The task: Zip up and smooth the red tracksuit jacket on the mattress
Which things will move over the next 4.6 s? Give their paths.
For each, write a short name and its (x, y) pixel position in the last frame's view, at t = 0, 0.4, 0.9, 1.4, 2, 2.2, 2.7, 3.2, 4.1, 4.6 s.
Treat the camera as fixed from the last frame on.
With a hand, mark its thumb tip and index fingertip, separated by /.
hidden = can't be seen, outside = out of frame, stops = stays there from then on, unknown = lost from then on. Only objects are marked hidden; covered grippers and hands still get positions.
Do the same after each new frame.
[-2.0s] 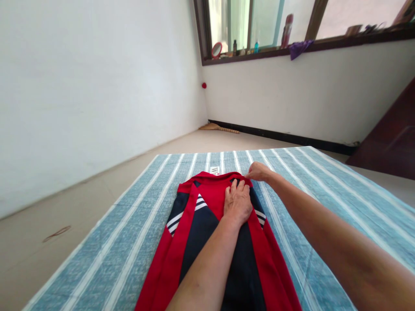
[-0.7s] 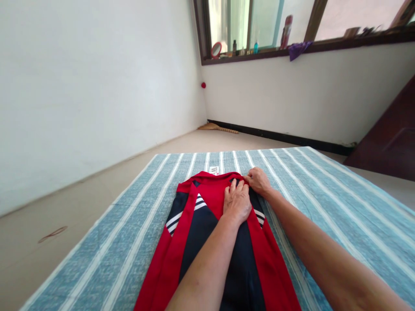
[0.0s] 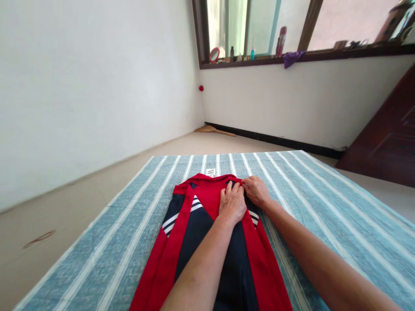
red and navy tracksuit jacket: (212, 248) (212, 252) (214, 273) outside outside stops
left hand: (242, 197)/(244, 188) (240, 197)/(243, 189) (234, 207)/(239, 202) (237, 305)/(241, 284) outside outside outside outside outside outside
right hand: (244, 183)/(242, 185) (251, 222)/(247, 227) (281, 297)/(268, 298) outside outside outside outside outside outside outside

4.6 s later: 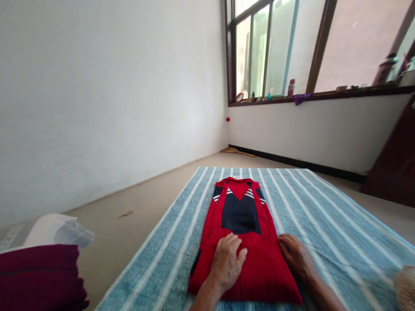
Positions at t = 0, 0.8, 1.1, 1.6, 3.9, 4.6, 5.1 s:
red and navy tracksuit jacket: (241, 231) (241, 231) (241, 231) (240, 226) (244, 241) (241, 235) (241, 236)
left hand: (242, 250)/(241, 241) (242, 251)/(241, 242) (243, 250)/(241, 237) (253, 255)/(247, 232) (259, 304)/(254, 307) (258, 221)/(254, 213) (224, 207)/(223, 202)
right hand: (279, 243)/(275, 246) (279, 245)/(275, 246) (278, 239)/(275, 243) (270, 218)/(267, 224) (270, 218)/(271, 222) (257, 205)/(255, 207) (244, 211)/(240, 213)

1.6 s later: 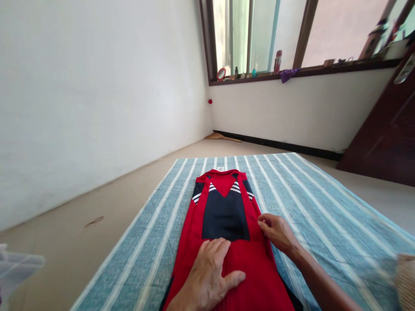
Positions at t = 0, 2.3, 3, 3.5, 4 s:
red and navy tracksuit jacket: (225, 235) (229, 262) (227, 243) (227, 245) (229, 249)
left hand: (242, 276)/(233, 243) outside (246, 226)/(241, 214) (203, 215)/(202, 208) (200, 214)/(206, 210)
right hand: (259, 221)/(257, 226) (260, 221)/(261, 225) (244, 204)/(243, 206) (230, 213)/(225, 216) (215, 238)/(213, 232)

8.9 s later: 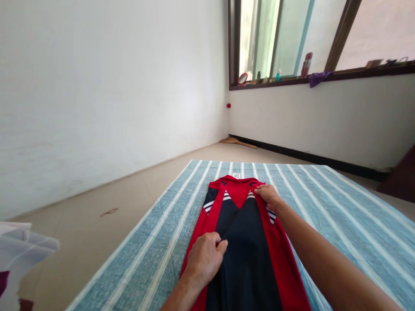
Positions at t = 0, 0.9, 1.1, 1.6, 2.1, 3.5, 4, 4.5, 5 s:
red and navy tracksuit jacket: (242, 245) (238, 239) (238, 240) (238, 241) (243, 263) outside (241, 253) (240, 243) (248, 279)
left hand: (224, 242)/(220, 254) (262, 232)/(251, 217) (262, 232)/(252, 217) (263, 233)/(253, 218) (265, 233)/(254, 218) outside (222, 250)/(218, 241) (221, 243)/(221, 249) (224, 240)/(223, 244)
right hand: (254, 193)/(254, 190) (254, 194)/(250, 191) (256, 190)/(254, 188) (247, 197)/(245, 191) (248, 200)/(246, 192) (247, 232)/(246, 231) (256, 189)/(254, 192) (250, 188)/(252, 188) (256, 186)/(258, 186)

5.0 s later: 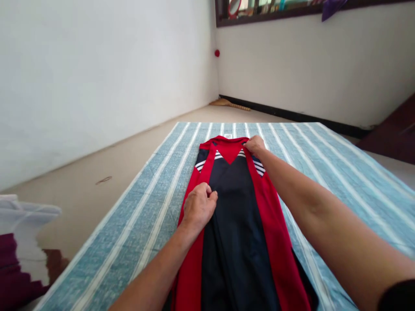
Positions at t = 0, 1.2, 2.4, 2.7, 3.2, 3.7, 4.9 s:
red and navy tracksuit jacket: (235, 218) (240, 277) (235, 253) (233, 246) (233, 244) (234, 237) (236, 242)
left hand: (213, 192)/(212, 195) outside outside outside (257, 218)/(257, 207) (257, 203)/(251, 183) (252, 228)/(254, 208)
right hand: (245, 145)/(246, 145) (264, 306)/outside outside outside/(254, 299) outside/(245, 294) outside/(235, 305) (285, 231)/(282, 235)

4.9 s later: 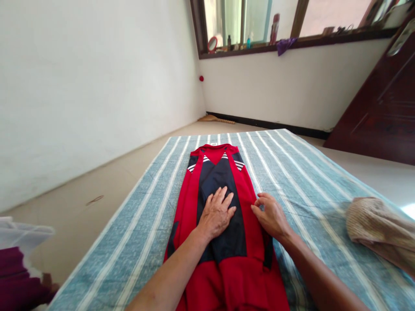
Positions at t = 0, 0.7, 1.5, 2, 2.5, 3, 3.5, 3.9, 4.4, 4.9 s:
left hand: (233, 208)/(233, 195) (233, 211)/(236, 205) (232, 211)/(236, 205) (227, 205)/(231, 204) (222, 198)/(226, 197) (223, 192)/(225, 191) (222, 189)/(224, 194) (218, 185)/(220, 189) (223, 190)/(225, 194) (223, 190)/(225, 194)
right hand: (254, 204)/(253, 209) (238, 198)/(236, 199) (243, 194)/(240, 197) stops

